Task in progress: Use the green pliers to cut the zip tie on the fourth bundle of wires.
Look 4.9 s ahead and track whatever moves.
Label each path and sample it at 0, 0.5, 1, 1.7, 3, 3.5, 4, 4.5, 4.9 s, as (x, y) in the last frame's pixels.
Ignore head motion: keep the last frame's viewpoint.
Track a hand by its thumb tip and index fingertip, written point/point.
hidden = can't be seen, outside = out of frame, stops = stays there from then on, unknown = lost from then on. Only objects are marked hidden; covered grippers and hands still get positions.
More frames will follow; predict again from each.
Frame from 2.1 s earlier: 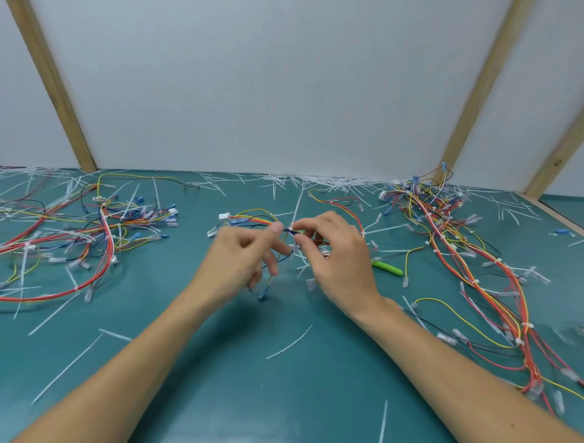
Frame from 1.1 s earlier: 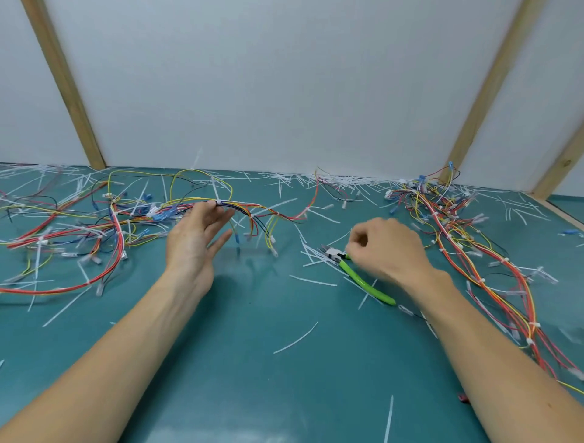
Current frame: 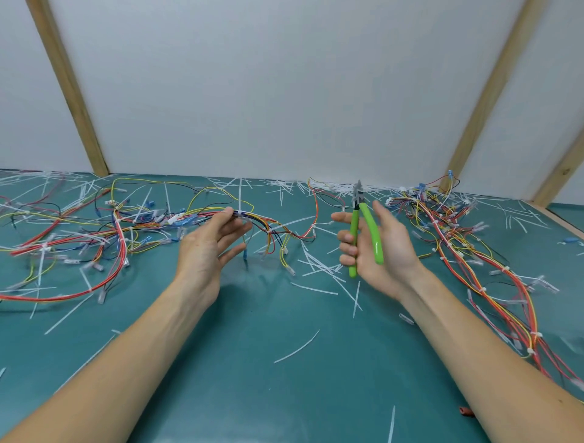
bundle of colored wires: (259, 220) (291, 233) (274, 225) (281, 231) (277, 231) stops
green-handled pliers: (361, 217) (343, 205) (309, 231) (310, 238) (308, 241) stops
left hand: (233, 209)/(237, 214) (254, 210)/(267, 224) (246, 212)/(259, 220) (257, 219)/(269, 228) (259, 221)/(270, 230) (257, 219)/(269, 230) stops
right hand: (367, 199)/(331, 220) (324, 212)/(320, 209) (302, 245)/(319, 224) (306, 247)/(317, 227) (306, 247)/(312, 232) (304, 251)/(311, 234) stops

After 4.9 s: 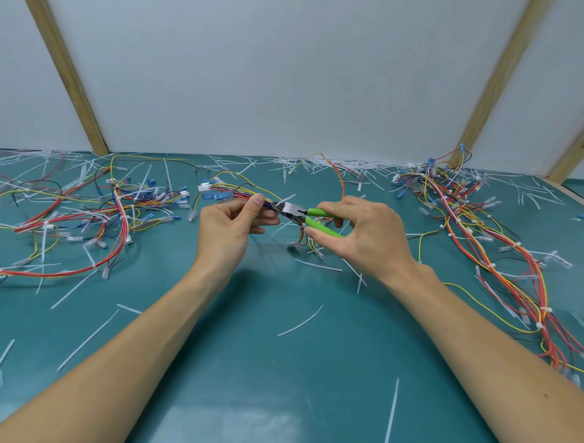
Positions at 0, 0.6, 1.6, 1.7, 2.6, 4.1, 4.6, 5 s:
bundle of colored wires: (276, 207) (275, 207) (275, 208) (274, 207) (278, 208) (302, 210) (294, 214) (275, 202)
green-handled pliers: (310, 216) (311, 217) (310, 216) (310, 216) (311, 215) (335, 199) (315, 212) (315, 210)
left hand: (258, 195)/(269, 208) (258, 195)/(270, 208) (257, 195)/(269, 208) (259, 194)/(269, 209) (257, 193)/(269, 206) (291, 209)/(292, 236) (296, 207)/(300, 231) (264, 194)/(269, 208)
right hand: (307, 227)/(314, 214) (307, 226)/(315, 215) (305, 226)/(314, 214) (306, 225)/(315, 215) (306, 221)/(319, 217) (319, 210)/(330, 207) (304, 223)/(315, 215) (305, 221)/(319, 214)

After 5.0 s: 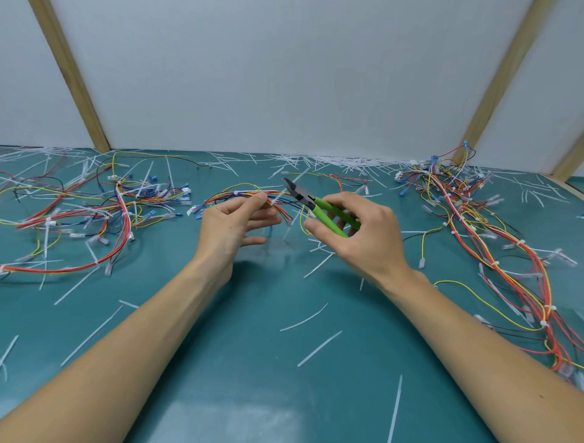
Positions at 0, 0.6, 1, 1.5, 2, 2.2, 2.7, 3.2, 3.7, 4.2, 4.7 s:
bundle of colored wires: (277, 199) (278, 200) (282, 201) (283, 201) (282, 202) (282, 202) (282, 203) (283, 202) (283, 203) (289, 206) (291, 221)
green-handled pliers: (318, 206) (318, 214) (318, 214) (316, 215) (317, 217) (317, 217) (318, 217) (318, 217) (318, 217) (345, 182) (332, 208)
right hand: (308, 218)/(321, 210) (311, 225)/(323, 209) (312, 224)/(322, 210) (311, 222)/(319, 210) (314, 222)/(317, 219) (312, 221)/(316, 221) (313, 218)/(318, 222) (312, 217)/(318, 225) (311, 217)/(316, 223) (347, 186)/(345, 209) (323, 221)/(336, 218)

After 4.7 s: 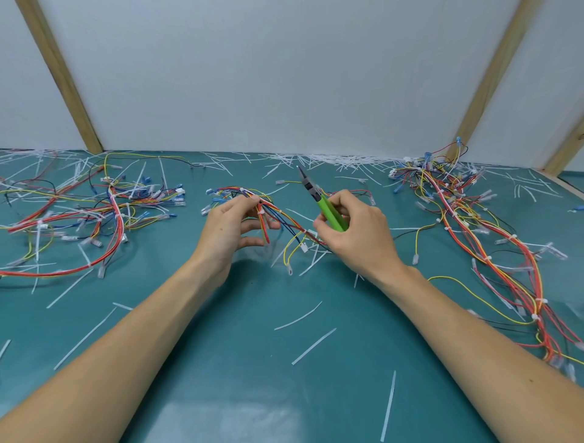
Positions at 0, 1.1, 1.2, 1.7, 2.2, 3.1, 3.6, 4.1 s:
bundle of colored wires: (285, 219) (294, 217) (294, 217) (297, 220) (294, 229) (270, 207) stops
green-handled pliers: (325, 206) (328, 196) (331, 194) (337, 191) (325, 200) (312, 218) stops
left hand: (257, 196)/(264, 209) (283, 219)/(296, 216) (283, 217)/(296, 216) (286, 223)/(287, 233) (285, 217)/(293, 231) (263, 201)/(269, 209) stops
right hand: (316, 219)/(329, 216) (308, 219)/(321, 217) (309, 219)/(322, 215) (310, 221)/(325, 211) (304, 229)/(314, 218) (304, 234)/(315, 211) (300, 232)/(312, 218) (304, 230)/(310, 217)

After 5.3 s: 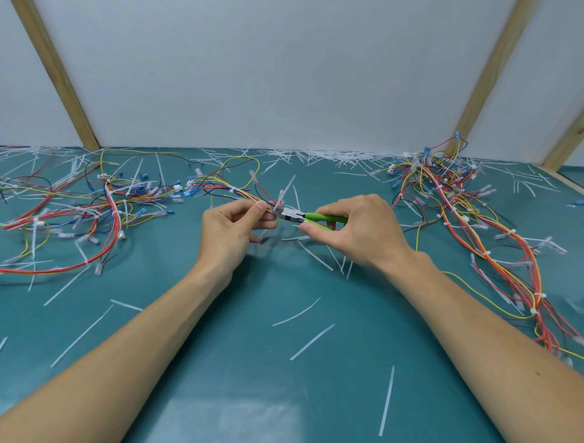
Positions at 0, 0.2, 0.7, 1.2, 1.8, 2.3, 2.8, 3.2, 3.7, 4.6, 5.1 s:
bundle of colored wires: (271, 208) (272, 209) (271, 208) (271, 209) (271, 208) (277, 208) (285, 214) (292, 217) (291, 211) (271, 211) (267, 206)
green-handled pliers: (309, 218) (310, 219) (310, 218) (308, 219) (308, 219) (318, 203) (318, 203) (320, 210) (310, 208) (312, 210) (311, 213)
left hand: (263, 199)/(271, 207) (262, 200)/(271, 206) (262, 199)/(271, 207) (262, 200)/(271, 207) (262, 199)/(270, 206) (257, 194)/(265, 203) (259, 200)/(266, 211) (265, 200)/(269, 213) (284, 201)/(292, 222) (262, 206)/(266, 216) (255, 202)/(263, 210)
right hand: (302, 220)/(311, 218) (304, 220)/(313, 218) (301, 222)/(318, 218) (301, 222)/(333, 213) (301, 223)/(339, 215) (309, 203)/(340, 206) (304, 207)/(317, 219) (314, 223)/(322, 230) (309, 220)/(316, 216) (304, 226)/(321, 204) (304, 226)/(318, 210)

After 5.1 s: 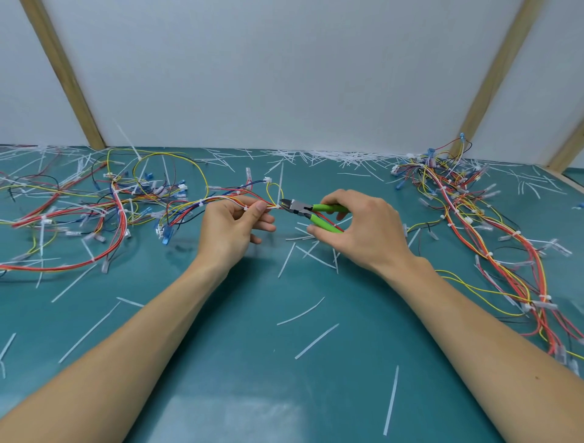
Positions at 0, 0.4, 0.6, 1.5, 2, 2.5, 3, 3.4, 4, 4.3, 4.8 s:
right hand: (308, 226)/(322, 210) (304, 225)/(317, 210) (304, 225)/(314, 211) (306, 223)/(315, 216) (306, 223)/(316, 219) (304, 223)/(315, 220) (304, 223)/(315, 220) (305, 222)/(315, 219) (305, 222)/(315, 219) (305, 222)/(317, 219) (305, 219)/(322, 220)

